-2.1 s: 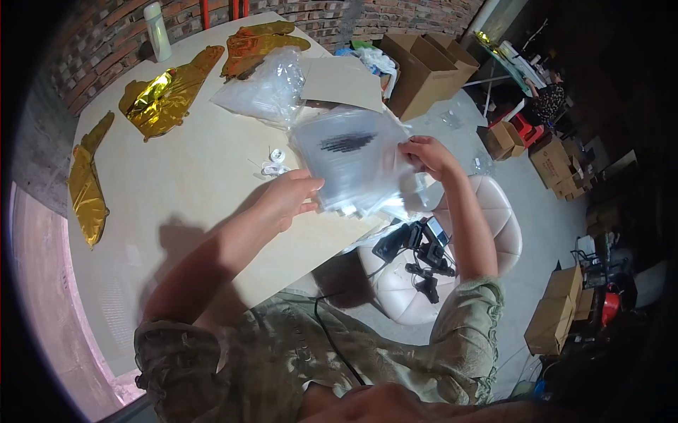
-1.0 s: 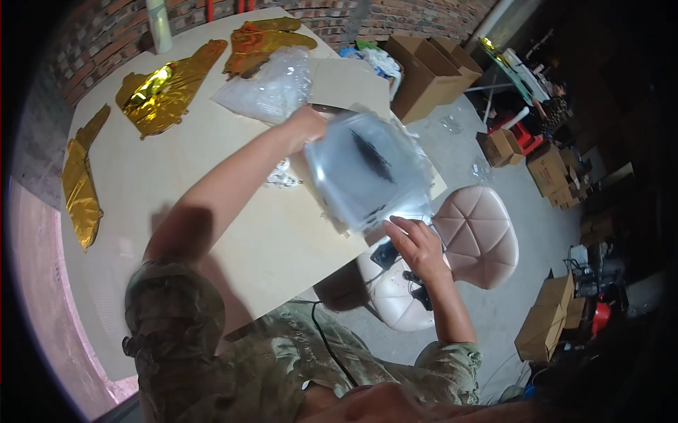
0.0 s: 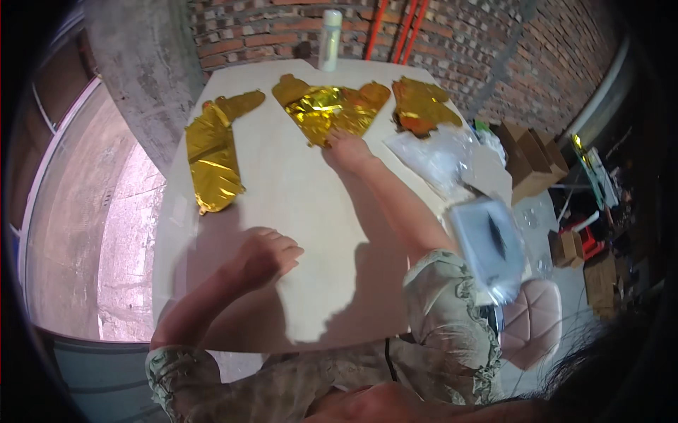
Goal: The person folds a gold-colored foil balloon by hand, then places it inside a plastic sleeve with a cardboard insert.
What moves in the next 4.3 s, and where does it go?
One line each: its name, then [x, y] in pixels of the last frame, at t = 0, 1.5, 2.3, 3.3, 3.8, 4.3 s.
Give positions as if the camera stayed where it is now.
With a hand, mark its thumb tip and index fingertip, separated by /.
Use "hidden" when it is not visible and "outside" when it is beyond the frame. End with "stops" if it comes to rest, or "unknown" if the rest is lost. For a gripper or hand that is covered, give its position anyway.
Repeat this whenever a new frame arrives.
gold foil balloon with triangular hole: [329, 112] [326, 116] [408, 47] [322, 253] [341, 254] [341, 254]
left hand: [290, 263]/[294, 252] [325, 150]/[322, 150] [337, 120]/[324, 108] [259, 207]/[257, 205] [214, 210]/[209, 200] [215, 213]/[211, 203]
right hand: [328, 144]/[327, 141] [337, 94]/[340, 93] [410, 13]/[415, 7] [357, 285]/[354, 249] [235, 223]/[227, 207] [418, 120]/[422, 110]

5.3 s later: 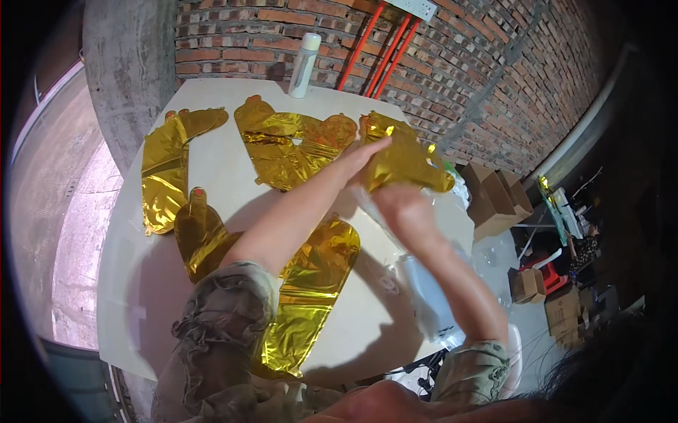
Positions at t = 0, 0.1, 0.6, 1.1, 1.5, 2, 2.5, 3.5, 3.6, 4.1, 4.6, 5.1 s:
wide gold foil balloon: [403, 164] [400, 182] [360, 225] [288, 278] [285, 282] [285, 280] [298, 267] [297, 283] stops
left hand: [389, 139]/[398, 150] [393, 159]/[392, 161] [356, 139]/[356, 136] [270, 181]/[273, 173] [266, 192]/[272, 182] [270, 193]/[275, 185] [267, 190]/[274, 185] [164, 188]/[164, 177] [160, 195]/[160, 185] [159, 202]/[159, 195] [157, 194]/[154, 190] [156, 194]/[152, 190]
right hand: [382, 204]/[378, 199] [370, 242]/[364, 234] [345, 337]/[331, 325] [276, 381]/[256, 365] [271, 381]/[250, 364] [269, 382]/[252, 366] [258, 379]/[255, 352] [200, 272]/[194, 257] [188, 254]/[184, 241] [180, 191]/[186, 196] [188, 167]/[182, 165] [174, 189]/[179, 185]

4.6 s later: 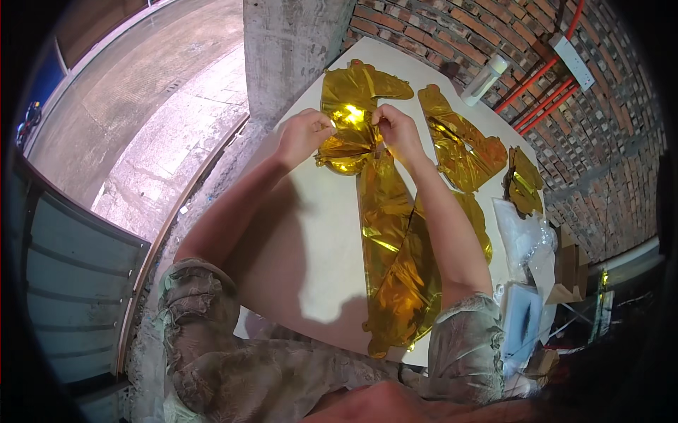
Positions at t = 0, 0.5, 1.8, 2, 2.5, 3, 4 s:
long L-shaped gold foil balloon: [347, 116] [345, 115] [343, 113] [343, 113] [344, 114] [436, 30] [518, 254]
left hand: [329, 131]/[326, 127] [333, 132]/[328, 126] [341, 127]/[343, 132] [341, 127]/[343, 131] [339, 118]/[341, 130] [352, 148]/[339, 137] [494, 199]/[486, 185]
right hand: [375, 122]/[371, 118] [352, 136]/[356, 134] [367, 128]/[364, 101] [366, 140]/[356, 119] [356, 152]/[351, 132] [499, 13]/[501, 10] [543, 305]/[550, 301]

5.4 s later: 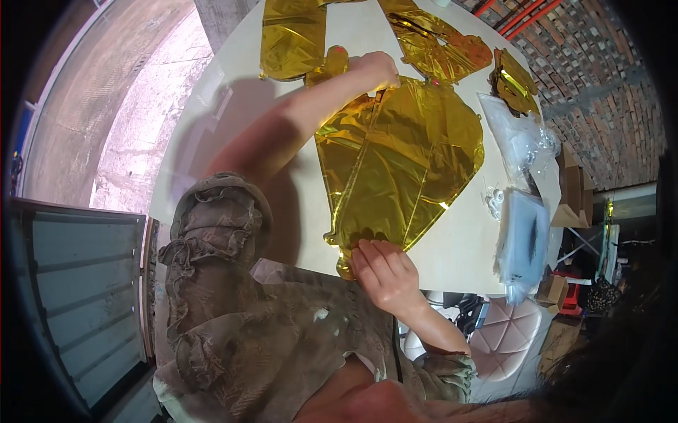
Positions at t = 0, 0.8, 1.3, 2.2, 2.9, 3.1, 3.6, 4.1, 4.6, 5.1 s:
gold foil balloon with triangular hole: [339, 148] [339, 148] [345, 133] [347, 134] [383, 168] [400, 170] [402, 171] [390, 165] [391, 174] [391, 174]
left hand: [396, 89]/[393, 79] [391, 84]/[390, 73] [319, 89]/[295, 85] [341, 70]/[329, 76] [395, 119]/[373, 110] [347, 208]/[329, 184] [346, 208]/[345, 189] [339, 218]/[341, 217] [342, 187]/[348, 169] [367, 177]/[387, 151]
right hand: [360, 262]/[360, 251] [349, 261]/[354, 240] [379, 224]/[377, 198] [369, 233]/[366, 210] [368, 236]/[363, 212] [366, 237]/[362, 211] [384, 104]/[396, 95] [377, 102]/[389, 100] [386, 129]/[389, 114] [351, 261]/[351, 233]

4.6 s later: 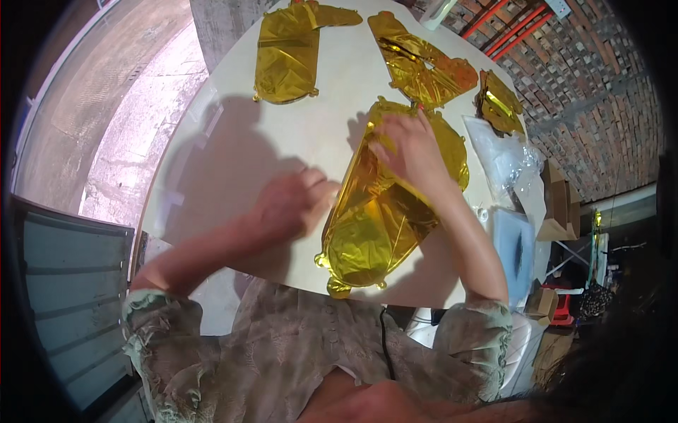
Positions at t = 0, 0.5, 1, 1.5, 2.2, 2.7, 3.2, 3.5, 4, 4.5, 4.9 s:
gold foil balloon with triangular hole: [376, 190] [376, 190] [376, 190] [376, 190] [376, 190] [400, 190] [403, 191] [398, 200] [388, 203] [385, 200] [376, 198]
wide gold foil balloon: [418, 211] [418, 211] [418, 211] [418, 211] [418, 211] [429, 193] [429, 188] [414, 191] [406, 194] [394, 198] [387, 196]
left hand: [332, 208]/[338, 190] [356, 199]/[377, 173] [355, 205]/[378, 176] [370, 195]/[389, 164] [369, 193]/[388, 161] [385, 173]/[396, 156] [387, 178]/[400, 158] [384, 180]/[388, 160] [389, 180]/[391, 158] [373, 177]/[393, 159] [374, 174]/[395, 161]
right hand: [376, 152]/[380, 138] [340, 280]/[340, 252] [330, 282]/[328, 237] [318, 286]/[318, 244] [442, 165]/[450, 158] [447, 154]/[462, 164] [460, 137]/[459, 140] [421, 93]/[418, 91] [428, 197]/[443, 174] [417, 164]/[420, 158] [407, 149]/[418, 127]

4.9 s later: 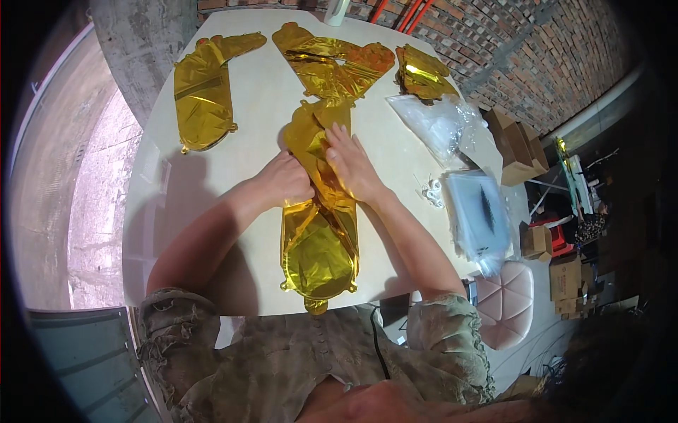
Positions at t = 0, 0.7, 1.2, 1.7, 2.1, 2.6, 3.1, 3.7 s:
left hand: [314, 184]/[330, 165] [317, 174]/[324, 152] [307, 158]/[315, 138] [318, 170]/[326, 149] [318, 172]/[326, 147] [318, 155]/[326, 134] [335, 147]/[343, 133] [333, 152]/[341, 135]
right hand: [335, 150]/[341, 125] [333, 172]/[343, 143] [336, 167]/[340, 140] [338, 153]/[338, 128] [336, 155]/[336, 129] [341, 184]/[334, 152] [339, 219]/[334, 175] [358, 134]/[349, 115]

